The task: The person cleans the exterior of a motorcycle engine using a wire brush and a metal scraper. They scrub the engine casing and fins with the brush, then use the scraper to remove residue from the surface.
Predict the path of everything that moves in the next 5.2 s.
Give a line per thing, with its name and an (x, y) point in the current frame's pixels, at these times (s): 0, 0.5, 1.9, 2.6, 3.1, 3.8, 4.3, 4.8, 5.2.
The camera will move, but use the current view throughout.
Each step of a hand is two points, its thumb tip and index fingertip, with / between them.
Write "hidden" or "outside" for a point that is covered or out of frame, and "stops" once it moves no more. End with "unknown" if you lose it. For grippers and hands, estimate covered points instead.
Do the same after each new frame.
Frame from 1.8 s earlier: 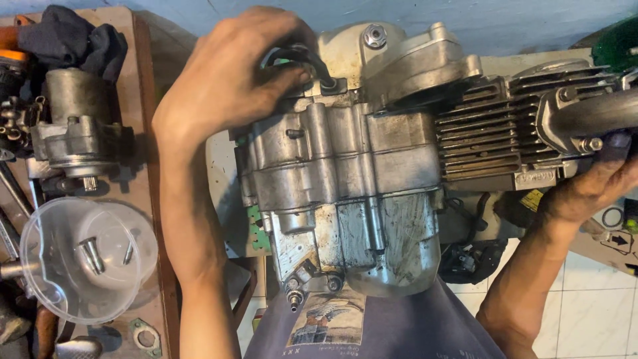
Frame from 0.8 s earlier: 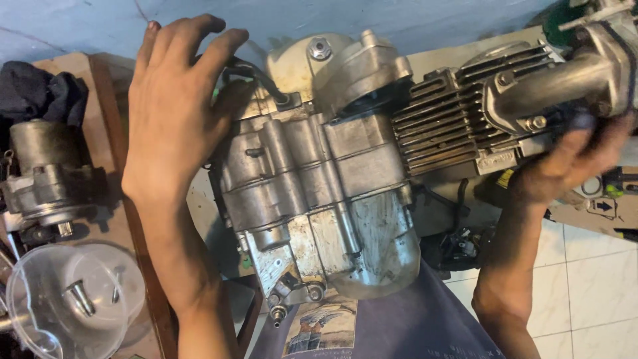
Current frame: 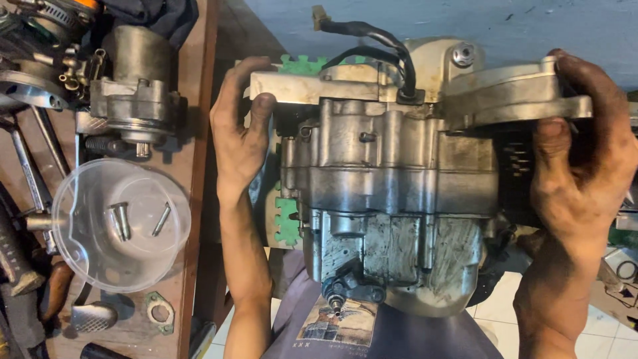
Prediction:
motorcycle engine: (414, 175) (415, 168) (418, 179) (418, 179) (428, 178) (451, 181) (451, 181) (433, 168) (437, 170)
left hand: (272, 92)/(266, 60) (279, 88)/(270, 59) (351, 312)/(346, 274) (409, 175)/(404, 159) (472, 139)/(455, 123) (400, 97)/(407, 76) (296, 55)/(289, 51) (292, 59)/(289, 67) (293, 66)/(292, 72)
right hand: (540, 121)/(573, 63) (549, 110)/(573, 75) (484, 229)/(494, 223) (508, 226)/(521, 226) (504, 223)/(514, 218) (534, 243)/(552, 241) outside (581, 199)/outside (583, 180)/outside

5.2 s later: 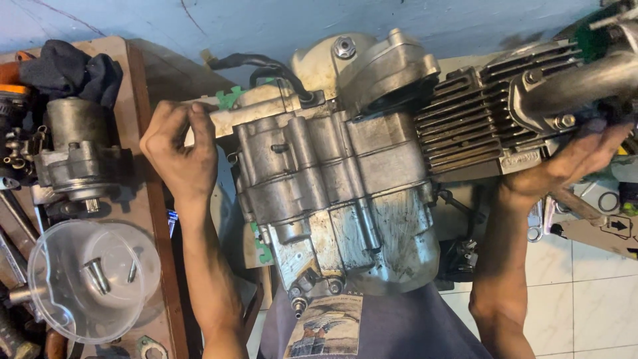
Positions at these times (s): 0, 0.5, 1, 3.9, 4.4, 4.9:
motorcycle engine: (351, 165) (353, 163) (343, 167) hidden hidden (388, 155)
left hand: (197, 104)/(201, 110) (179, 109)/(196, 110) (205, 121)/(225, 103) (249, 237)/(249, 228) (272, 238)/(264, 228) (209, 193)/(209, 186)
right hand: (515, 131)/(587, 140) (524, 129)/(593, 135) (579, 128)/(587, 95) unknown

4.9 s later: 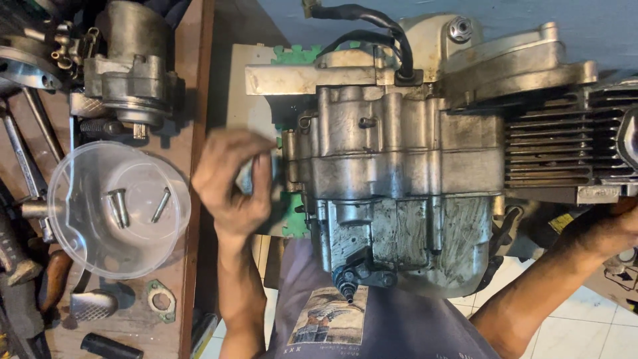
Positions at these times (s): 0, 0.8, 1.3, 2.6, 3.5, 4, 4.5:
motorcycle engine: (419, 158) (431, 168) (425, 170) (428, 170) (420, 180) (423, 183) (424, 178)
left hand: (265, 152)/(269, 144) (483, 72)/(487, 29) (518, 132)/(589, 72) (513, 108)/(578, 91) (505, 122)/(576, 87) (525, 138)/(573, 100) (362, 124)/(363, 114)
right hand: outside/(632, 200) (498, 289)/(489, 247) (445, 302)/(453, 258) (425, 278)/(430, 263) (431, 292)/(425, 265) (451, 286)/(450, 272) (476, 205)/(496, 201)

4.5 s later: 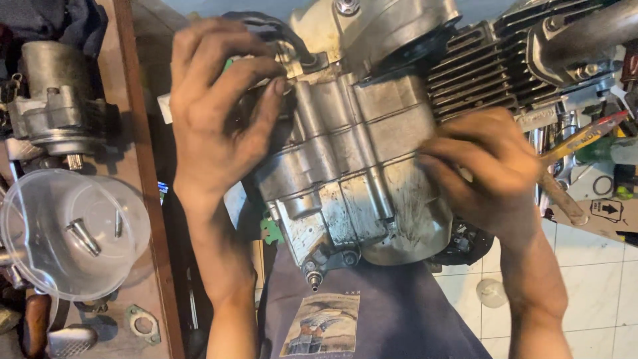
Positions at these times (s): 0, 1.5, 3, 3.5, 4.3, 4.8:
left hand: (286, 88)/(281, 75) (175, 78)/(208, 74) (180, 21)/(194, 37) (189, 17)/(202, 31) (193, 43)/(202, 59) (220, 63)/(226, 44)
right hand: (423, 154)/(437, 144) (461, 225)/(465, 198) (454, 231)/(450, 203) (449, 228)/(446, 199) (447, 225)/(444, 197) (445, 222)/(445, 196)

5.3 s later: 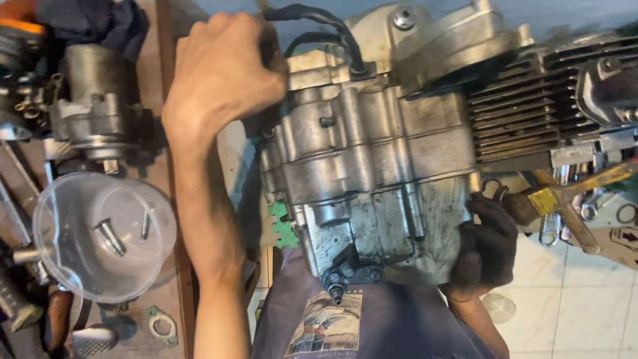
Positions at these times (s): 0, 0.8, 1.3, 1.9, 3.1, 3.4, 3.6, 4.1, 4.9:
motorcycle engine: (391, 145) (390, 147) (388, 149) (403, 158) stops
left hand: (272, 60)/(269, 51) (277, 70)/(275, 63) (272, 67)/(262, 56) (266, 84)/(263, 78) (356, 126)/(362, 110) (293, 95)/(292, 84) (292, 97)/(284, 90) (335, 102)/(341, 82) (339, 141)/(341, 114)
right hand: (475, 253)/(471, 222) (470, 245)/(468, 221) (468, 251)/(465, 226) (523, 200)/(542, 204) (556, 190)/(571, 194) (462, 187)/(483, 177) (449, 180)/(463, 168) (523, 195)/(532, 196) (526, 252)/(539, 251)

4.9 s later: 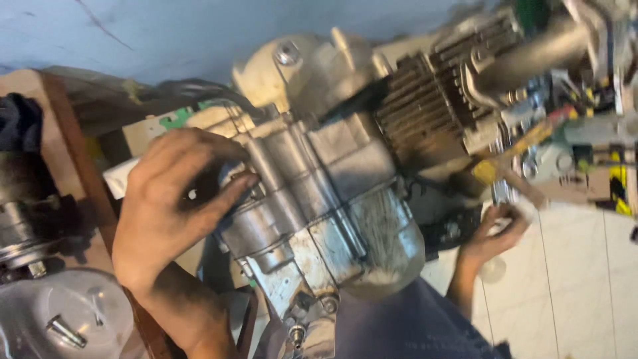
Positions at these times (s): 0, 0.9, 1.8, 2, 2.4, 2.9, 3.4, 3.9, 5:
left hand: (246, 175)/(234, 151) (280, 196)/(260, 176) (298, 219)/(288, 200) (255, 209)/(242, 198) (170, 216)/(169, 198) (221, 207)/(220, 189) (260, 205)/(259, 188) (248, 175)/(236, 162) (341, 220)/(331, 186)
right hand: (491, 202)/(502, 197) (477, 158)/(487, 151) (518, 126)/(533, 103) (515, 121)/(531, 101) (515, 98)/(527, 75) (542, 99)/(558, 73) (541, 106)/(555, 90) (598, 83)/(577, 73) (367, 202)/(357, 172)

